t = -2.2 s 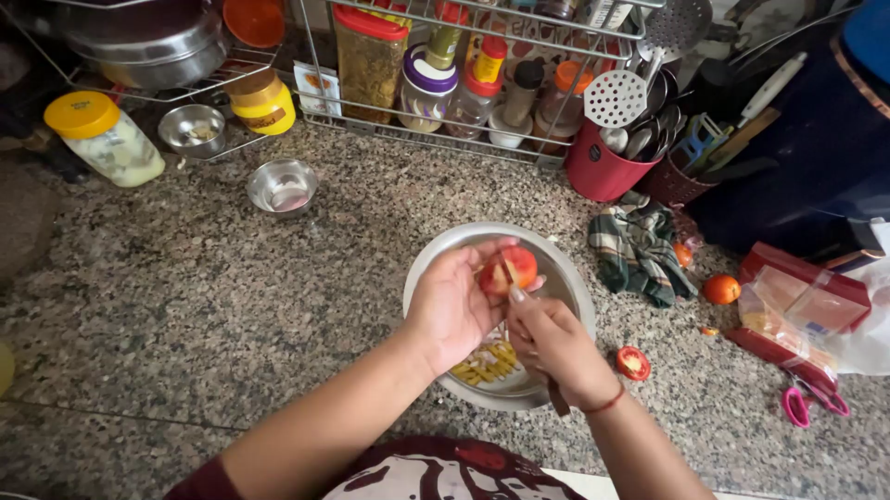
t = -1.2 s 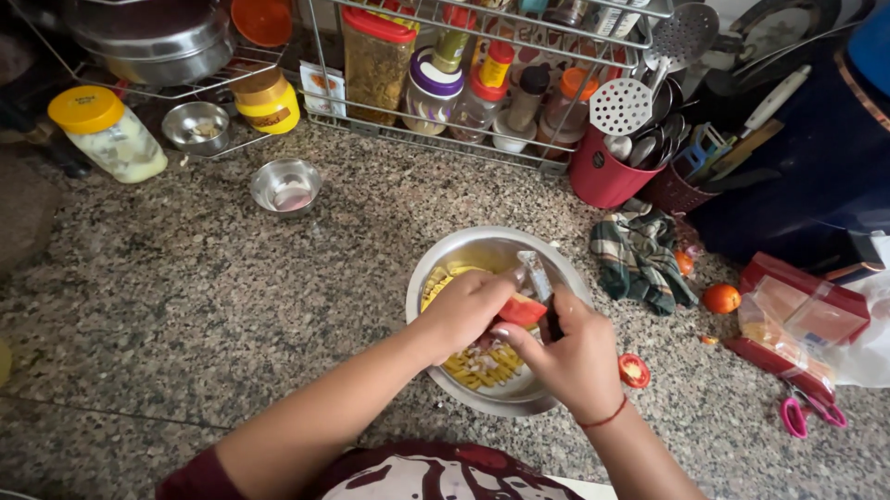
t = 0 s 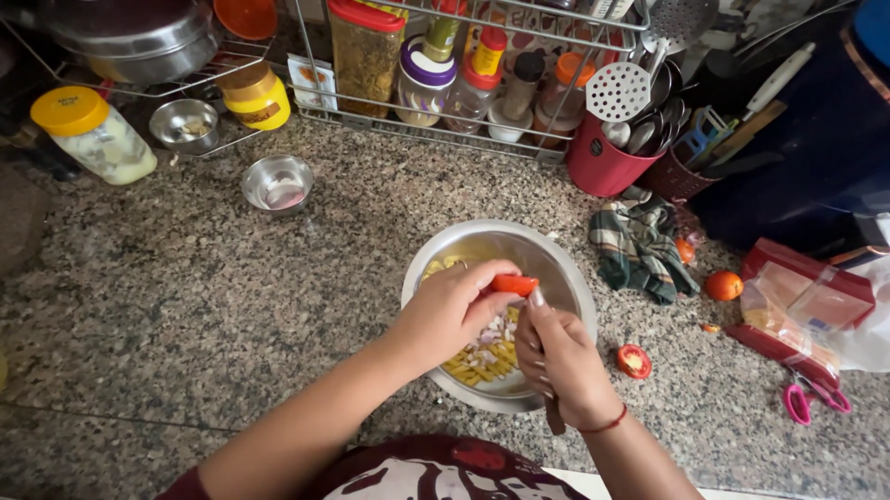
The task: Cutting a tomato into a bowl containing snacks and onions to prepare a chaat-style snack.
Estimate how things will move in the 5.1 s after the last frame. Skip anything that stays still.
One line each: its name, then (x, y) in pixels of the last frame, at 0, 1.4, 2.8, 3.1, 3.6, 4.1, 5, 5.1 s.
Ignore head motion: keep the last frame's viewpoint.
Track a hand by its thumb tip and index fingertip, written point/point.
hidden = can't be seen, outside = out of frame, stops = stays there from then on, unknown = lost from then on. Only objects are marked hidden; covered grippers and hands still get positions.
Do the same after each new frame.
red tomato: (513, 285) (511, 283) (498, 270) (512, 275) (512, 278) (509, 287) (515, 274) (518, 276)
small knife with brown handle: (545, 354) (540, 354) (534, 351) (532, 332) (538, 347) (540, 353) (525, 324) (524, 320)
left hand: (511, 299)/(514, 272) (514, 299)/(504, 289) (488, 284)/(485, 268) (510, 292)/(511, 287) (510, 296)/(507, 290) (499, 300)/(498, 286) (509, 287)/(517, 278) (511, 287)/(513, 278)
right hand: (538, 300)/(539, 343) (534, 302)/(532, 345) (545, 277)/(528, 330) (530, 292)/(522, 325) (529, 295)/(531, 335) (529, 297)/(531, 337) (519, 299)/(514, 322) (518, 300)/(509, 312)

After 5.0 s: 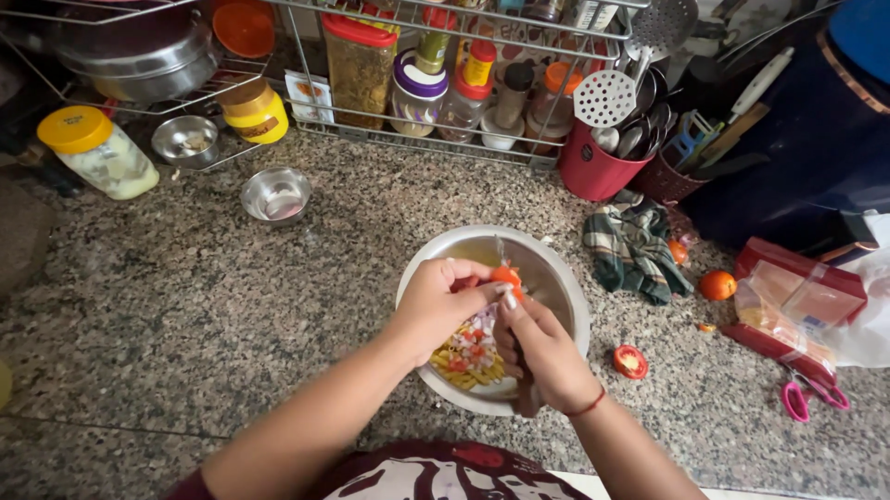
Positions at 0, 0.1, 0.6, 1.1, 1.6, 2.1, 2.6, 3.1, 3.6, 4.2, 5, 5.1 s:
red tomato: (505, 278) (508, 280) (510, 276) (502, 278) (489, 289) (488, 292) (488, 295) (477, 295) (495, 296) (481, 296) (468, 293) (468, 293)
small knife with brown handle: (516, 326) (515, 323) (521, 330) (524, 344) (518, 344) (523, 342) (519, 299) (523, 333) (525, 306) (518, 310) (510, 295) (512, 295)
left hand: (499, 291)/(507, 282) (501, 291)/(504, 282) (503, 290)/(496, 290) (496, 293)/(494, 281) (494, 299)/(496, 283) (489, 307)/(501, 283) (489, 305)/(506, 297) (489, 301)/(496, 290) (492, 296)/(504, 297) (499, 291)/(513, 286) (490, 292)/(500, 288) (491, 292)/(500, 287)
right hand: (510, 302)/(505, 324) (509, 303)/(500, 315) (522, 295)/(515, 329) (520, 290)/(525, 340) (516, 288)/(520, 338) (520, 284)/(522, 334) (500, 313)/(498, 314) (513, 301)/(528, 339) (517, 305)/(506, 317) (517, 293)/(502, 300) (502, 301)/(504, 297) (506, 298)/(507, 302)

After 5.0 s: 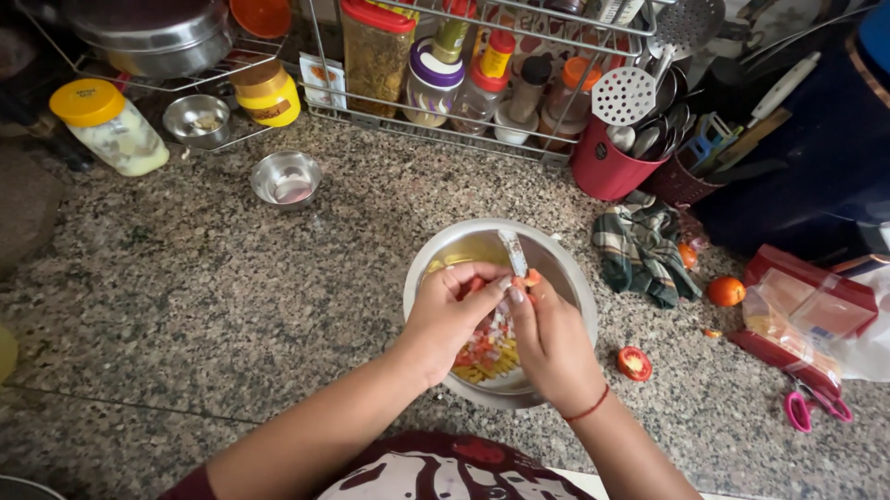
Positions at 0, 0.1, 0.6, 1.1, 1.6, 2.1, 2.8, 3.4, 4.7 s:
red tomato: (481, 285) (481, 285) (480, 289) (497, 281) (513, 273) (472, 286) hidden hidden (517, 304)
small knife with brown handle: (524, 289) (525, 289) (528, 335) (530, 333) (523, 309) (515, 294) (550, 280) (547, 287) (517, 307)
left hand: (504, 285)/(513, 281) (504, 285)/(513, 280) (504, 293)/(504, 282) (495, 290)/(499, 278) (499, 281)/(506, 282) (496, 282)/(504, 284) (479, 283)/(481, 299) (503, 289)/(508, 283) (502, 278)/(502, 290)
right hand: (516, 294)/(517, 291) (520, 291)/(520, 296) (529, 290)/(528, 335) (530, 287)/(534, 339) (516, 287)/(493, 284) (513, 278)/(502, 302) (535, 297)/(561, 315) (521, 321)/(534, 312) (513, 312)/(514, 338)

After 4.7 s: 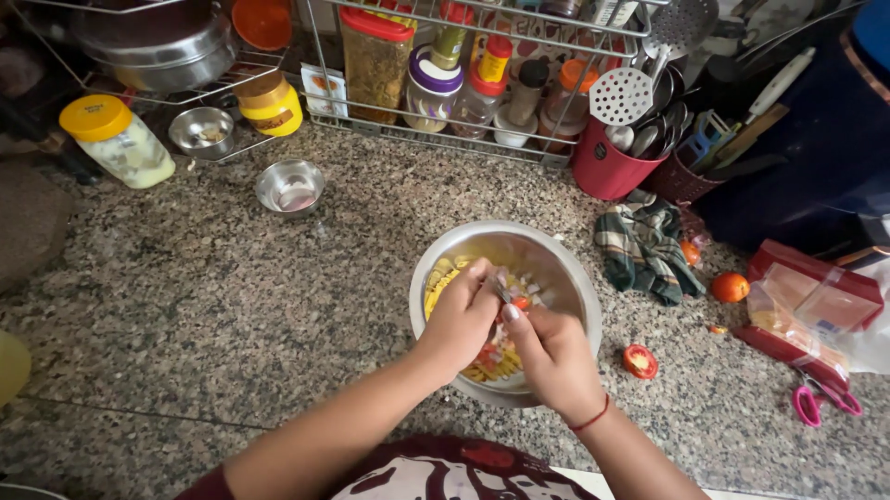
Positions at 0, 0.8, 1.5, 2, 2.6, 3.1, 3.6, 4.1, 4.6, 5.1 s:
red tomato: (515, 306) (484, 267) (522, 316) (476, 271) (499, 294) (512, 317) (510, 302) (520, 290) (493, 278) (489, 278)
small knife with brown handle: (515, 308) (551, 306) (516, 302) (496, 305) (545, 290) (511, 299) (504, 296) (539, 334) (534, 295) (541, 289)
left hand: (499, 280)/(499, 292) (470, 249)/(479, 255) (506, 285)/(520, 293) (464, 247)/(469, 259) (491, 266)/(505, 269) (508, 295)/(534, 272) (493, 285)/(513, 268) (511, 299)/(517, 288) (491, 280)/(497, 280) (481, 284)/(493, 282)
right hand: (510, 314)/(512, 339) (551, 291)/(557, 326) (511, 329)/(517, 325) (504, 319)/(520, 363) (520, 323)/(558, 323) (502, 333)/(521, 328) (505, 316)/(509, 328) (537, 290)/(545, 347) (554, 290)/(542, 329) (535, 314)/(557, 284)

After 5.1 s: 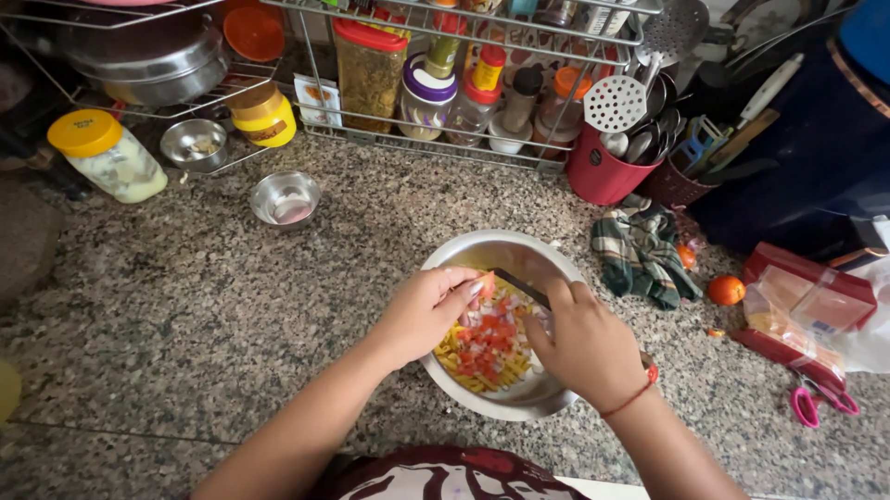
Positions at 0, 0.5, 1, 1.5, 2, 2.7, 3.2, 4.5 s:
red tomato: (483, 285) (522, 304) (504, 298) (515, 303) (504, 295) hidden hidden hidden
small knife with brown handle: (534, 294) (531, 282) (522, 284) (518, 281) (521, 289) (496, 276) (572, 264) (674, 328)
tomato top slice with stem core: (651, 371) (651, 371) (651, 371) (651, 371) (651, 371) (651, 371) hidden (615, 329)
left hand: (475, 290)/(486, 289) (516, 309)/(524, 311) (500, 290)/(505, 298) (503, 294)/(513, 302) (491, 281)/(510, 297) (483, 280)/(486, 289) (515, 290)/(504, 283) (602, 311)/(609, 340)
right hand: (529, 319)/(550, 289) (523, 317)/(521, 326) (523, 305)/(509, 319) (514, 306)/(515, 312) (505, 311)/(503, 311) (502, 300)/(511, 310) (544, 282)/(575, 267) (614, 368)/(629, 300)

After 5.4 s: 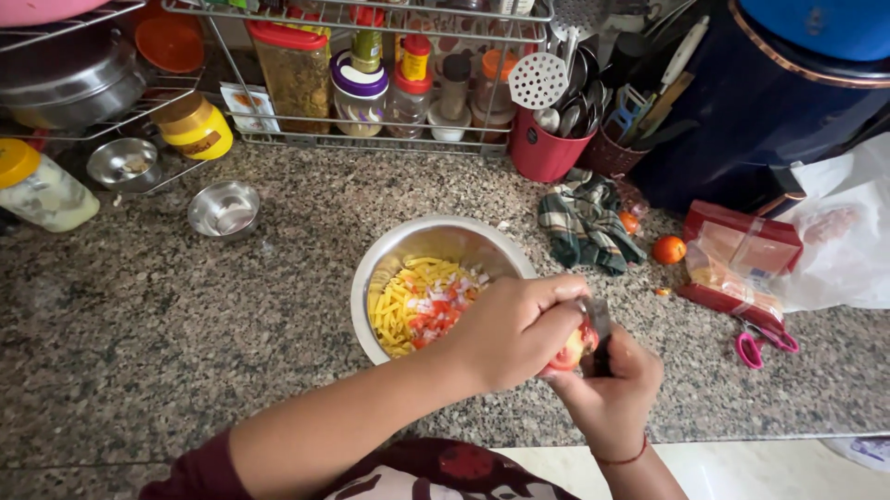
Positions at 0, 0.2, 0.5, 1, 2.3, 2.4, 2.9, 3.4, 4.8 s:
small knife with brown handle: (597, 337) (599, 351) (636, 369) (681, 361) (622, 342) (620, 347) (625, 329) (521, 292) (477, 309)
tomato top slice with stem core: (572, 347) (575, 366) (617, 390) (680, 379) (673, 280) (666, 280) (559, 263) (514, 291) (446, 265)
left hand: (574, 310)/(580, 322) (583, 338)/(585, 338) (628, 362)/(625, 364) (681, 349)/(670, 354) (643, 264)/(641, 253) (635, 260)/(632, 256) (547, 234)/(557, 256) (515, 259)/(522, 257) (447, 237)/(456, 261)
right hand: (543, 360)/(574, 346) (536, 375)/(592, 359) (564, 407)/(626, 358) (612, 395)/(664, 360) (632, 312)/(616, 347) (634, 312)/(618, 346) (636, 294)/(620, 327) (502, 315)/(523, 306) (472, 285)/(481, 325)

